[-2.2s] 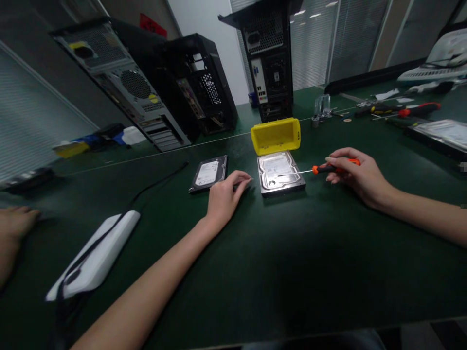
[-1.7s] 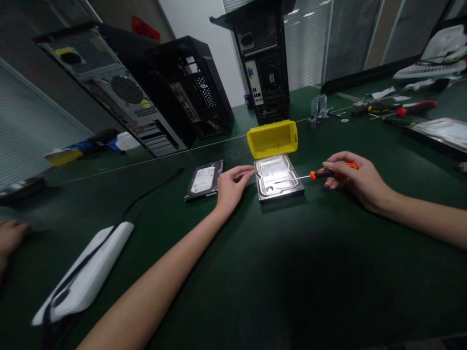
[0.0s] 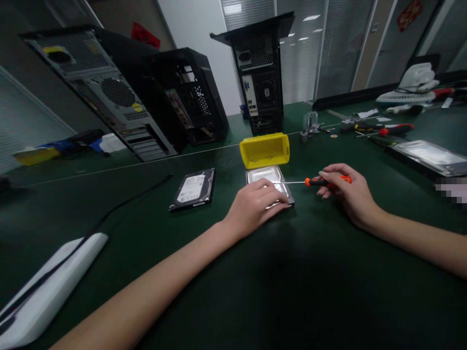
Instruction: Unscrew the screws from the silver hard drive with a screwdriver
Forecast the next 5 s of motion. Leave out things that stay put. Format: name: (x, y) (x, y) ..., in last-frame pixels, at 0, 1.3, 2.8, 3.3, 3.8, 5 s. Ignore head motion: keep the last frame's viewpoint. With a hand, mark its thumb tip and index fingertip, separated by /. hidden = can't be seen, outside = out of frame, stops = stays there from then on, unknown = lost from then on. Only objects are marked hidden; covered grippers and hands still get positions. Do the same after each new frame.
left hand: (286, 206)/(286, 205) (304, 209)/(298, 208) (293, 201)/(297, 198) (291, 202)/(293, 195) (289, 202)/(285, 198) (292, 202)/(286, 195)

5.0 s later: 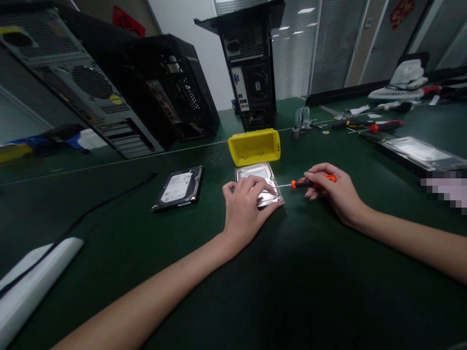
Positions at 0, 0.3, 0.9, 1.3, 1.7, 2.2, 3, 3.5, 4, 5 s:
left hand: (279, 201)/(274, 194) (280, 202)/(276, 198) (281, 204)/(286, 199) (289, 210)/(289, 208) (287, 214)/(288, 208) (281, 209)/(283, 207) (278, 205)/(282, 207) (278, 207)/(279, 207) (278, 207)/(285, 206) (277, 211)/(286, 208)

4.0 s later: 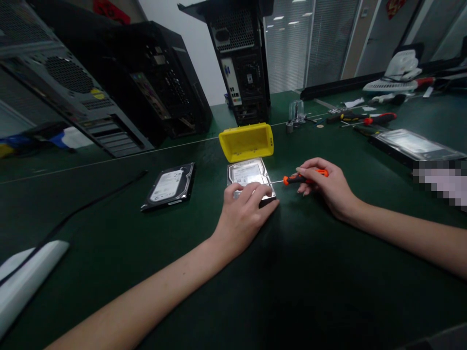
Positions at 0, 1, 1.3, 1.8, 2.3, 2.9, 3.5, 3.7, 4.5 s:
left hand: (269, 204)/(277, 203) (268, 209)/(278, 205) (274, 223)/(277, 206) (267, 228)/(277, 205) (265, 229)/(277, 206) (268, 226)/(274, 214) (260, 205)/(251, 191) (259, 195)/(250, 182) (269, 203)/(276, 202)

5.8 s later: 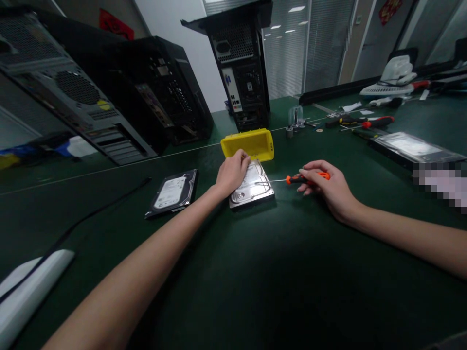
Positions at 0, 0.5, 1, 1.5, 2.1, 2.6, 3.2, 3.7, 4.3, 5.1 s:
orange and black screwdriver: (295, 179) (296, 182) (298, 178) (297, 181) (297, 181) (300, 172) (325, 165) (317, 177) (314, 180) (286, 172)
silver hard drive: (250, 184) (259, 200) (255, 194) stops
left hand: (249, 159)/(250, 161) (254, 170)/(255, 171) (283, 214)/(285, 212) (282, 214)/(288, 211) (280, 217)/(288, 213) (281, 219)/(290, 212) (281, 221)/(289, 213) (287, 225)/(289, 209) (288, 225)/(290, 212) (298, 227)/(290, 214)
right hand: (302, 171)/(303, 169) (302, 173)/(305, 168) (305, 171)/(309, 163) (303, 172)/(306, 166) (303, 173)/(305, 166) (307, 166)/(317, 153) (335, 146)/(337, 134) (321, 164)/(319, 136) (316, 170)/(315, 141) (280, 176)/(265, 133)

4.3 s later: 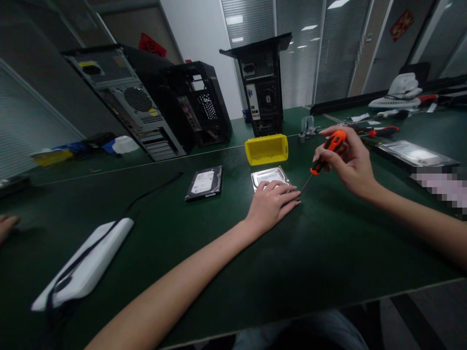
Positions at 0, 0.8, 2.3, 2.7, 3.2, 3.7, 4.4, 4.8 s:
orange and black screwdriver: (320, 162) (300, 158) (302, 162) stops
right hand: (321, 155)/(322, 136) (296, 161)/(287, 131) (292, 150)/(288, 133) (298, 140)/(297, 137) (300, 140)/(294, 136) (300, 140)/(294, 136) (293, 146)/(293, 138) (302, 134)/(297, 136)

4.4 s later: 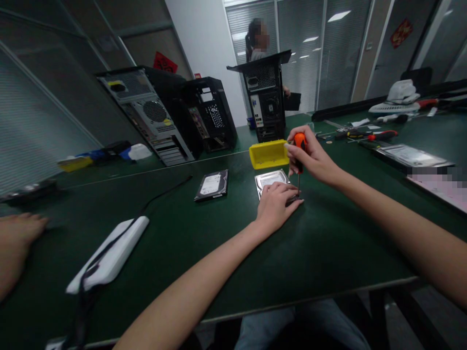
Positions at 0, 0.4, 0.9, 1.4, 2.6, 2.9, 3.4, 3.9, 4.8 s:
orange and black screwdriver: (299, 162) (298, 162) (297, 163) (293, 164) (293, 166) (295, 165) (295, 164) (293, 162) (289, 164)
right hand: (289, 149)/(289, 142) (297, 138)/(293, 140) (285, 149)/(287, 140) (287, 145)/(282, 143) (292, 138)/(282, 141) (292, 141)/(287, 141) (290, 143)/(283, 134) (295, 134)/(282, 139) (285, 140)/(281, 142)

